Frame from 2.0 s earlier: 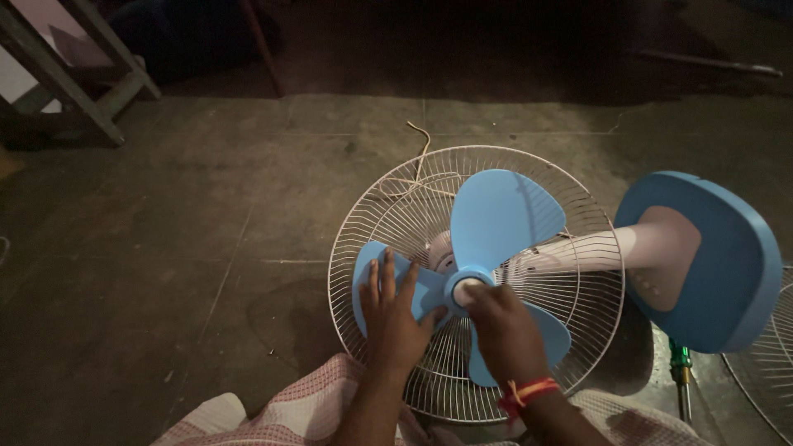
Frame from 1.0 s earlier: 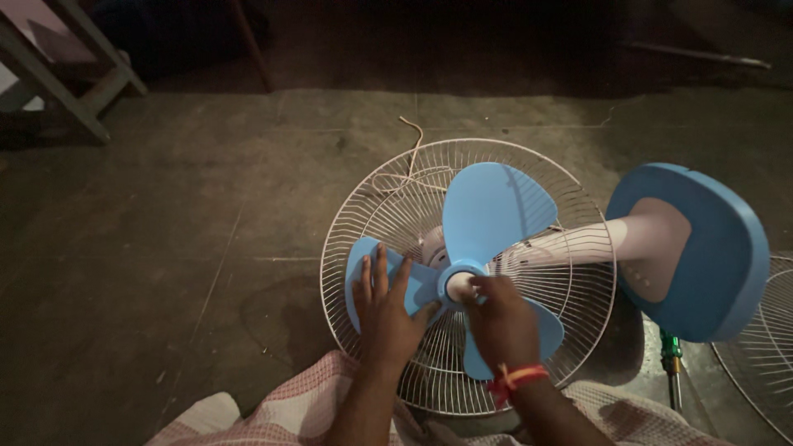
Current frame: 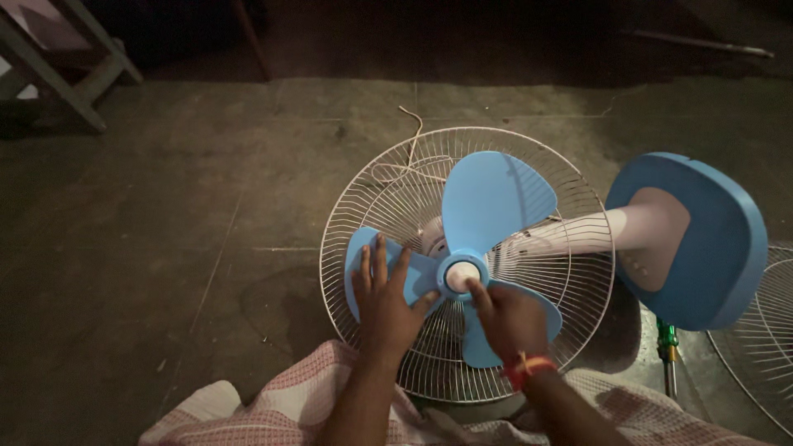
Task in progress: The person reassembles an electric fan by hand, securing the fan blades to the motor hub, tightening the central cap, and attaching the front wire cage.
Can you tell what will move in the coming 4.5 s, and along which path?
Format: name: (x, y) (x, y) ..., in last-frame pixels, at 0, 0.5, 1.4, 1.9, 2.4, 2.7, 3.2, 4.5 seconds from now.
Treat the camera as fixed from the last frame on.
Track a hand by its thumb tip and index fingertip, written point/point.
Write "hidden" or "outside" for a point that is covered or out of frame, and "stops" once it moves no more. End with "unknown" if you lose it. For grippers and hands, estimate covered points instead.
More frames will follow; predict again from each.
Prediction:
left hand: (435, 297)/(405, 248) (435, 298)/(406, 246) (435, 297)/(406, 247) (432, 285)/(427, 257) (425, 296)/(431, 309) (438, 317)/(439, 314) (444, 323)/(445, 319) (446, 324)/(446, 325)
right hand: (471, 290)/(479, 304) (470, 301)/(477, 307) (431, 320)/(431, 304) (470, 278)/(480, 274) (450, 298)/(457, 280) (434, 307)/(432, 303) (437, 307)/(434, 297) (462, 283)/(478, 280)

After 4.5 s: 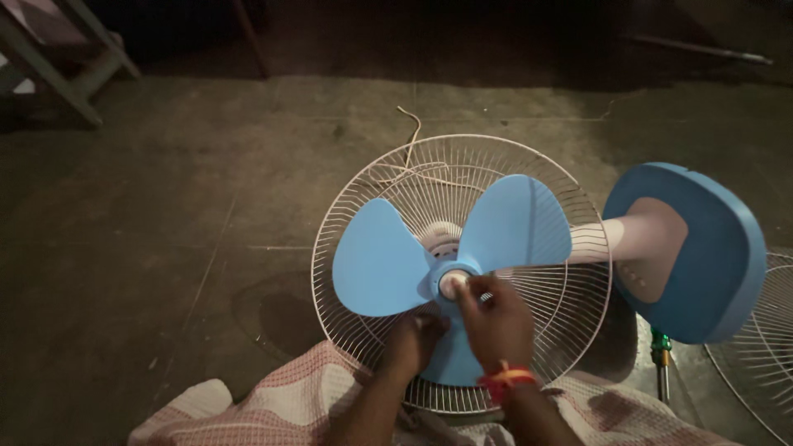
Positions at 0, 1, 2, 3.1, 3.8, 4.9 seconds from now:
blue three-blade fan propeller: (454, 280) (452, 281) (450, 284) (456, 277) (455, 281) (411, 275)
white front wire cage: (758, 337) (758, 337) (758, 337) (758, 337) (758, 337) outside
left hand: (442, 329)/(442, 329) (447, 327)/(443, 333) (445, 332)/(455, 317) (456, 330)/(449, 326) (471, 334)/(448, 336) outside
right hand: (458, 289)/(474, 286) (465, 272)/(444, 314) (449, 290)/(444, 304) (461, 297)/(468, 302) (697, 303)/(706, 307) outside

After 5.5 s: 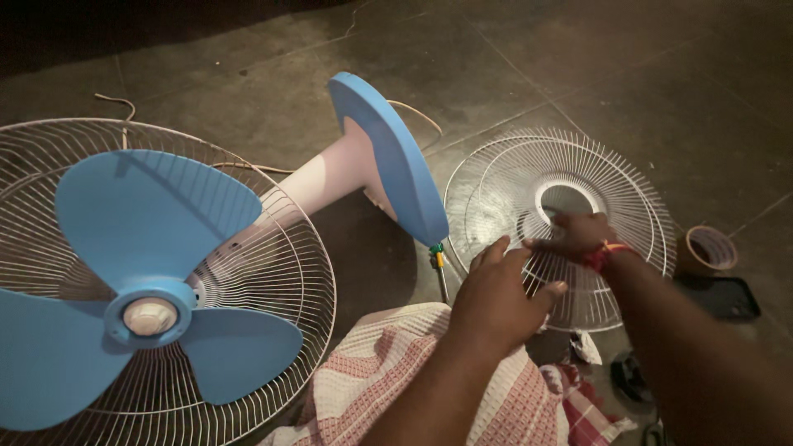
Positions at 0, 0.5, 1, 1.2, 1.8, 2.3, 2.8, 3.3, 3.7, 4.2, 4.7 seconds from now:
white front wire cage: (564, 213) (612, 184) hidden hidden outside outside outside outside outside outside outside
fan body with blue base and rear cage: (273, 212) (273, 212) (273, 212) (273, 212) (273, 212) (273, 212) (283, 213) (254, 190) (274, 210) (267, 214) (264, 211)
left hand: (562, 290)/(526, 244) (522, 275)/(496, 238) outside outside outside outside outside outside outside outside outside
right hand: (526, 248)/(554, 219) (561, 210)/(601, 214) (367, 212)/(417, 158) (166, 369)/(188, 282) (106, 405)/(103, 351) (247, 255)/(301, 217) (272, 249)/(326, 228) (282, 237)/(311, 205) (278, 250)/(331, 234) (275, 254)/(331, 236) (289, 244)/(346, 234)

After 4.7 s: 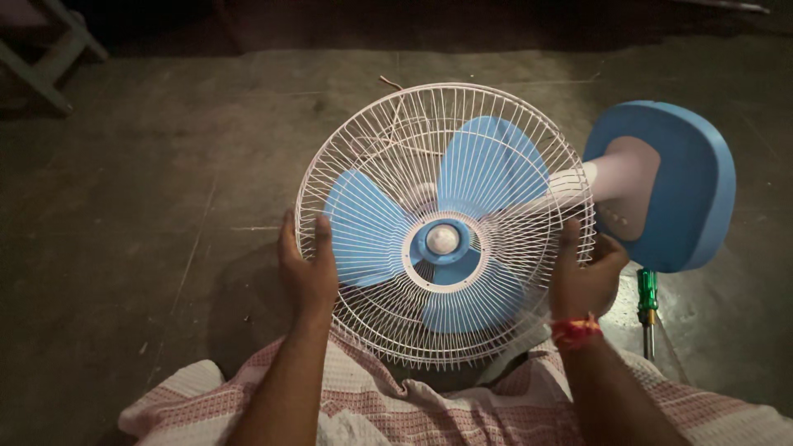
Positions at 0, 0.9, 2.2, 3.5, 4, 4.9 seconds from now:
green-handled screwdriver: (647, 310) (647, 310) (647, 310) (495, 274) (485, 294) (598, 239)
left hand: (327, 216)/(290, 209) (286, 226)/(291, 239) (331, 226)/(304, 226) (333, 218)/(307, 222) (342, 223)/(272, 218) (363, 234)/(279, 230)
right hand: (567, 225)/(600, 238) (587, 220)/(597, 218) (681, 285)/(676, 297) (482, 297)/(485, 263) (469, 310)/(475, 285) (560, 240)/(548, 233)

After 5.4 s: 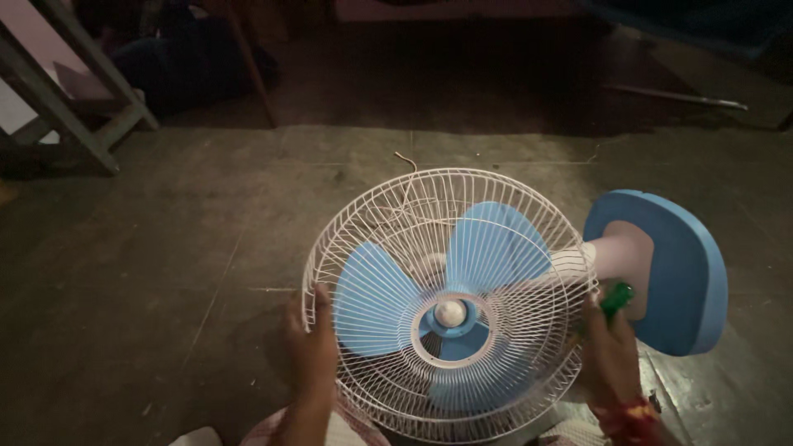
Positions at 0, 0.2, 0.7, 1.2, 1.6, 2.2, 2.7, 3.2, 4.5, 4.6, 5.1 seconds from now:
white front wire cage: (452, 317) (423, 304) (357, 348) (331, 429) (337, 391) stops
green-handled screwdriver: (608, 307) (611, 329) (576, 317) (488, 366) (507, 349) (564, 324) (511, 340) (567, 307) (493, 335) (502, 326) (490, 294)
left hand: (316, 286)/(303, 293) (236, 282)/(265, 290) (163, 286)/(195, 275) (211, 283)/(228, 279) (253, 323)/(251, 322) (442, 319)/(434, 292) (451, 322)/(449, 303) (462, 334)/(433, 292) (463, 327)/(434, 288) (465, 328)/(434, 293) (461, 332)/(420, 279)
right hand: (597, 298)/(590, 295) (604, 310)/(590, 304) (557, 331)/(553, 349) (466, 393)/(487, 396) (493, 360)/(499, 375) (561, 311)/(554, 310) (505, 340)/(512, 328) (568, 308)/(571, 299) (487, 355)/(496, 334) (495, 343)/(509, 322) (491, 308)/(512, 285)

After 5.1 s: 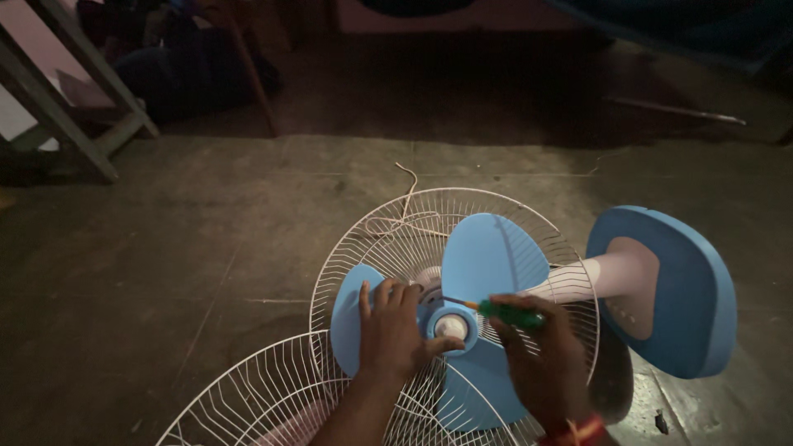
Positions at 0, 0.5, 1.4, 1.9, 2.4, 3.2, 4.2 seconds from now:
green-handled screwdriver: (492, 310) (448, 295) (443, 303) (445, 292) (441, 296) (438, 301) hidden
left hand: (462, 348)/(419, 292) (452, 334)/(431, 280) (446, 311)/(445, 289) (440, 296)/(430, 292) (447, 300)/(443, 288) (451, 296)/(446, 286) (435, 303)/(423, 277)
right hand: (494, 325)/(515, 300) (446, 309)/(451, 288) (443, 306)/(432, 289) (435, 300)/(441, 282) (440, 308)/(424, 283) (435, 283)/(437, 269) (414, 267)/(406, 297)

